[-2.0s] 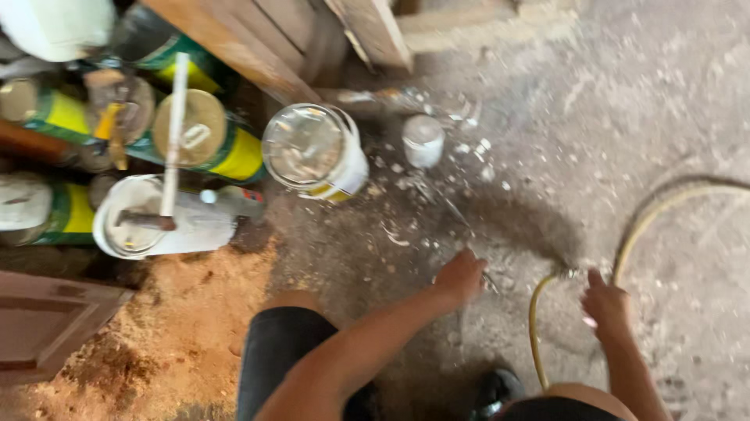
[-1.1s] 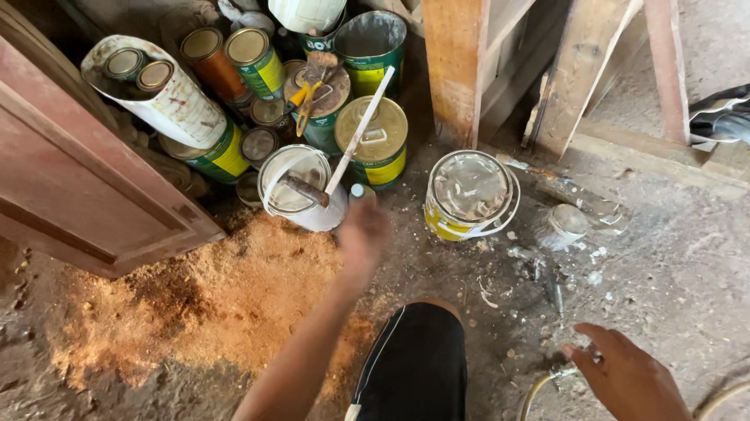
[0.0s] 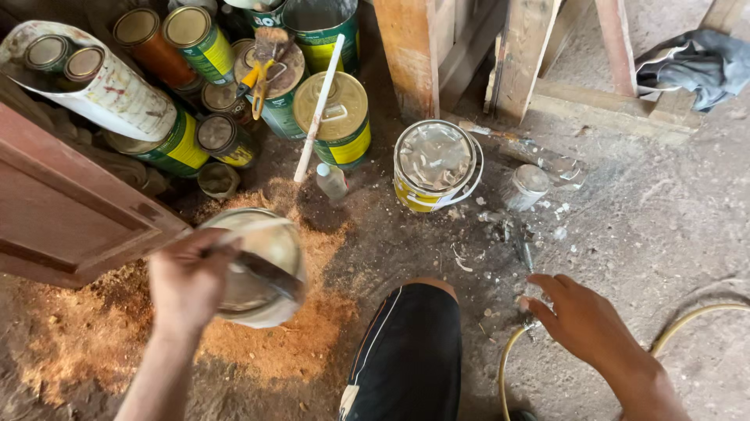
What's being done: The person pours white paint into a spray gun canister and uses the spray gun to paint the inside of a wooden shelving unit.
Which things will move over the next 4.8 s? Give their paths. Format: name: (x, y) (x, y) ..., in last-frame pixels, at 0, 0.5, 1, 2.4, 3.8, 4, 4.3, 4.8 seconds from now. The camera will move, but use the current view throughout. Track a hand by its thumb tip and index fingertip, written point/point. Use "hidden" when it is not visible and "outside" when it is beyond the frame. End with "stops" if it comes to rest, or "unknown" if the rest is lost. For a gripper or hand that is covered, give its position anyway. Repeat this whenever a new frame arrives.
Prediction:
white paint can with metal lid: (250, 268) (385, 223) (382, 230) (458, 184) (633, 177) (632, 160) stops
dark wooden-handled scraper: (268, 274) (268, 274) (268, 274) (268, 274) (268, 274) (268, 274) (268, 274) (648, 126)
gray cloth with white band: (691, 67) (691, 67) (691, 67) (691, 67) (691, 67) (691, 67) (701, 38) (657, 34)
left hand: (226, 239)/(234, 241) (370, 221)/(373, 222) (363, 207)/(359, 213) (476, 128)/(464, 135) (630, 154)/(656, 120) (616, 153)/(641, 115) (610, 169)/(642, 124) (667, 170)/(683, 157)
right hand: (527, 301)/(532, 278) (526, 308)/(528, 280) (536, 306)/(536, 278) (496, 295)/(502, 284) (561, 277)/(564, 263) (589, 258)/(594, 240) (731, 74)/outside (736, 45)/(733, 47)

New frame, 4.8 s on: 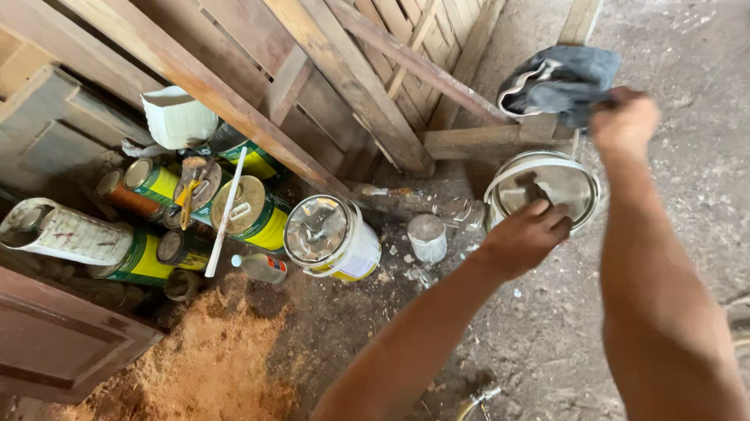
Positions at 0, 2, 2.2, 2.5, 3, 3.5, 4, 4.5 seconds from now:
dark wooden-handled scraper: (537, 194) (343, 259) (340, 255) (336, 243) (330, 233) (317, 243) (368, 222) (475, 283)
gray cloth with white band: (559, 84) (601, 220) (635, 216) (560, 233) (581, 171) (273, 353) (560, 207) (516, 221)
left hand: (560, 242)/(571, 226) (313, 274)/(306, 251) (310, 269)/(301, 247) (312, 256)/(302, 235) (313, 248)/(307, 238) (298, 240)/(287, 235) (333, 242)/(322, 225) (397, 322)/(409, 306)
right hand: (626, 87)/(627, 88) (562, 203)/(565, 203) (664, 221)/(678, 215) (521, 195)/(535, 175) (562, 116)/(567, 109) (309, 300)/(303, 291) (573, 182)/(612, 156) (441, 273)/(439, 280)

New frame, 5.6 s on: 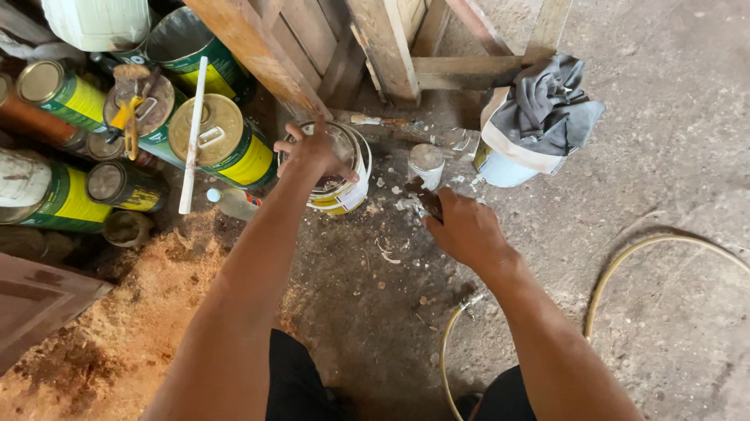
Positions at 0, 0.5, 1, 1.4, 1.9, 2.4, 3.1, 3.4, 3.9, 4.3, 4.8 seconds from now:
round paint bucket lid: (322, 154) (311, 161) (296, 214) (487, 252) (505, 247) (505, 247) (505, 247) (505, 247) (498, 245) (457, 216) (439, 213)
dark wooden-handled scraper: (427, 200) (437, 198) (481, 192) (584, 192) (592, 207) (551, 295) stops
spray gun with metal canister: (424, 173) (424, 173) (424, 173) (424, 173) (424, 173) (420, 204) (366, 209) (273, 210) (234, 222) (233, 219) (234, 215)
small round canister cap: (425, 157) (425, 157) (425, 157) (425, 157) (425, 157) (425, 157) (361, 183) (332, 162) (332, 161) (337, 161) (342, 157)
left hand: (357, 182)/(319, 115) (341, 176)/(308, 122) (268, 222)/(311, 191) (465, 227)/(493, 238) (448, 250)/(442, 255) (416, 218)/(412, 219) (356, 214)/(362, 206) (333, 210)/(336, 200) (326, 215)/(332, 210) stops
right hand: (427, 220)/(444, 205) (429, 217)/(446, 202) (494, 207)/(509, 196) (576, 208)/(594, 204) (564, 223)/(579, 224) (541, 290)/(554, 288) (543, 244)/(551, 243) (543, 259)/(555, 261) (529, 250)/(531, 248) (507, 238)/(509, 232) (470, 206)/(476, 198)

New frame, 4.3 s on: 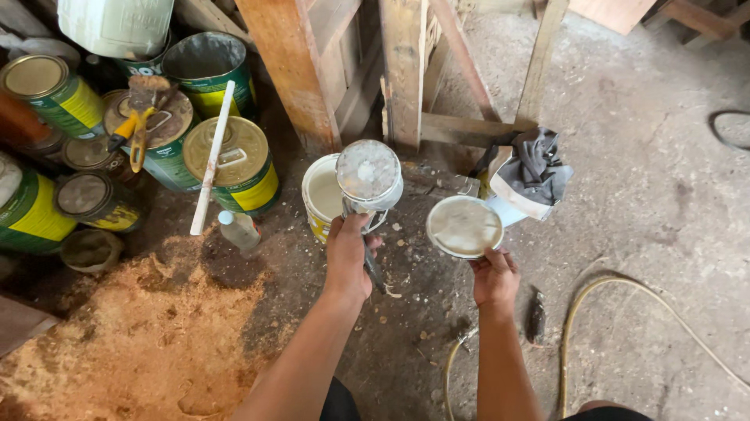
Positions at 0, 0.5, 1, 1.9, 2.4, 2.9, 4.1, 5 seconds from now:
white paint bucket with yellow label: (327, 196) (327, 196) (327, 196) (327, 196) (327, 196) (327, 196) (327, 196) (353, 179)
round paint bucket lid: (464, 226) (438, 226) (436, 198) stops
gray cloth with white band: (531, 172) (531, 172) (536, 159) (531, 151) (532, 161) (521, 168) stops
spray gun with metal canister: (368, 192) (369, 189) (373, 188) (417, 192) (422, 199) (406, 184) (300, 178) (249, 181)
small round canister cap: (368, 170) (373, 167) (377, 168) (416, 190) (413, 193) (377, 168) (302, 150) (246, 156)
left hand: (362, 214)/(362, 216) (364, 213)/(365, 214) (366, 214)/(366, 212) (391, 230)/(390, 221) (392, 232)/(391, 229) (368, 210)/(376, 213) (297, 209)/(301, 211) (273, 209)/(274, 210)
right hand: (490, 250)/(491, 245) (453, 225)/(457, 219) (511, 167)/(528, 158) (522, 158)/(538, 163) (556, 159)/(561, 164) (485, 306)/(493, 301) (390, 198)/(394, 194) (351, 197)/(348, 208)

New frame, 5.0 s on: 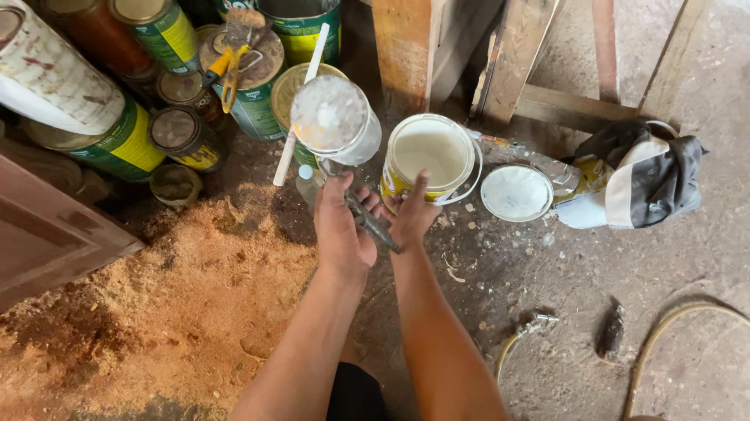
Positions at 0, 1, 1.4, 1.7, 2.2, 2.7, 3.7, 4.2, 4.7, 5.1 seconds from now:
white paint bucket with yellow label: (428, 160) (591, 163) (694, 145) (572, 182) (469, 218) stops
gray cloth with white band: (647, 175) (647, 175) (647, 175) (647, 175) (647, 175) (647, 175) (647, 175) (647, 175) (655, 167) outside
spray gun with metal canister: (336, 141) (437, 189) (509, 216) (432, 147) (447, 152) (481, 166) (457, 154) (452, 156) stops
small round canister cap: (328, 113) (463, 174) (539, 204) (445, 121) (463, 131) (514, 154) (482, 280) (490, 297) stops
left hand: (346, 175)/(344, 176) (414, 213)/(399, 200) (477, 232)/(461, 226) (415, 180)/(409, 181) (427, 185)/(416, 183) (452, 190)/(433, 177) (431, 185)/(418, 179) stops
right hand: (421, 179)/(414, 190) (658, 161)/(686, 127) outside (629, 199)/(632, 206) (496, 239)/(510, 230) (489, 190)/(523, 107) (476, 274)/(505, 268) (501, 204)/(514, 182) (648, 185)/(698, 188) outside

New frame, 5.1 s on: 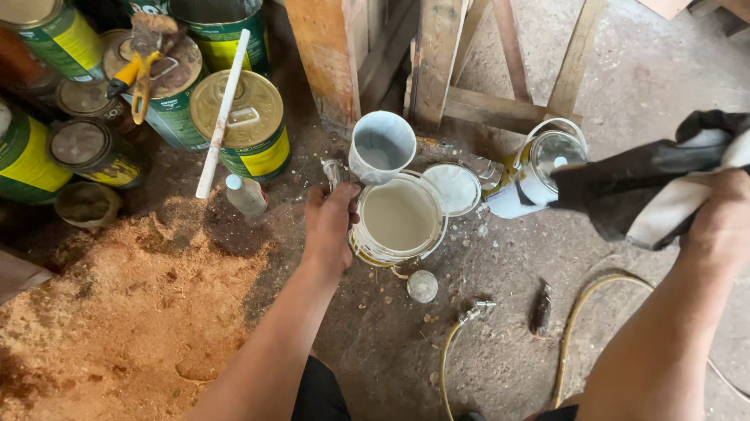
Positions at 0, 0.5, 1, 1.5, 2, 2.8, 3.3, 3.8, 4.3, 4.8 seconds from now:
white paint bucket with yellow label: (397, 219) (397, 219) (389, 221) (391, 221) (457, 199) (583, 169) (564, 182) (539, 200) (548, 202) (564, 195)
gray cloth with white band: (660, 184) (455, 214) (444, 215) (443, 218) (528, 165) (702, 44) (688, 39) (659, 33) (659, 28) (684, 4)
spray gun with metal canister: (374, 157) (377, 150) (371, 151) (369, 155) (369, 156) (486, 215) (488, 209) (480, 203) (485, 202) (489, 198)
left hand: (353, 186)/(345, 186) (354, 185)/(341, 178) (350, 186)/(343, 182) (348, 186)/(340, 184) (342, 192)/(336, 183) (451, 241)/(436, 230) (459, 233)/(434, 223) (449, 230)/(429, 221) (454, 231)/(430, 218) (460, 228)/(431, 214)
right hand: (708, 173)/(721, 166) (461, 203)/(473, 188) (437, 205)/(456, 181) (435, 208)/(450, 192) (527, 169)/(546, 151) (716, 95)/outside (739, 86)/outside (739, 87)/outside outside outside

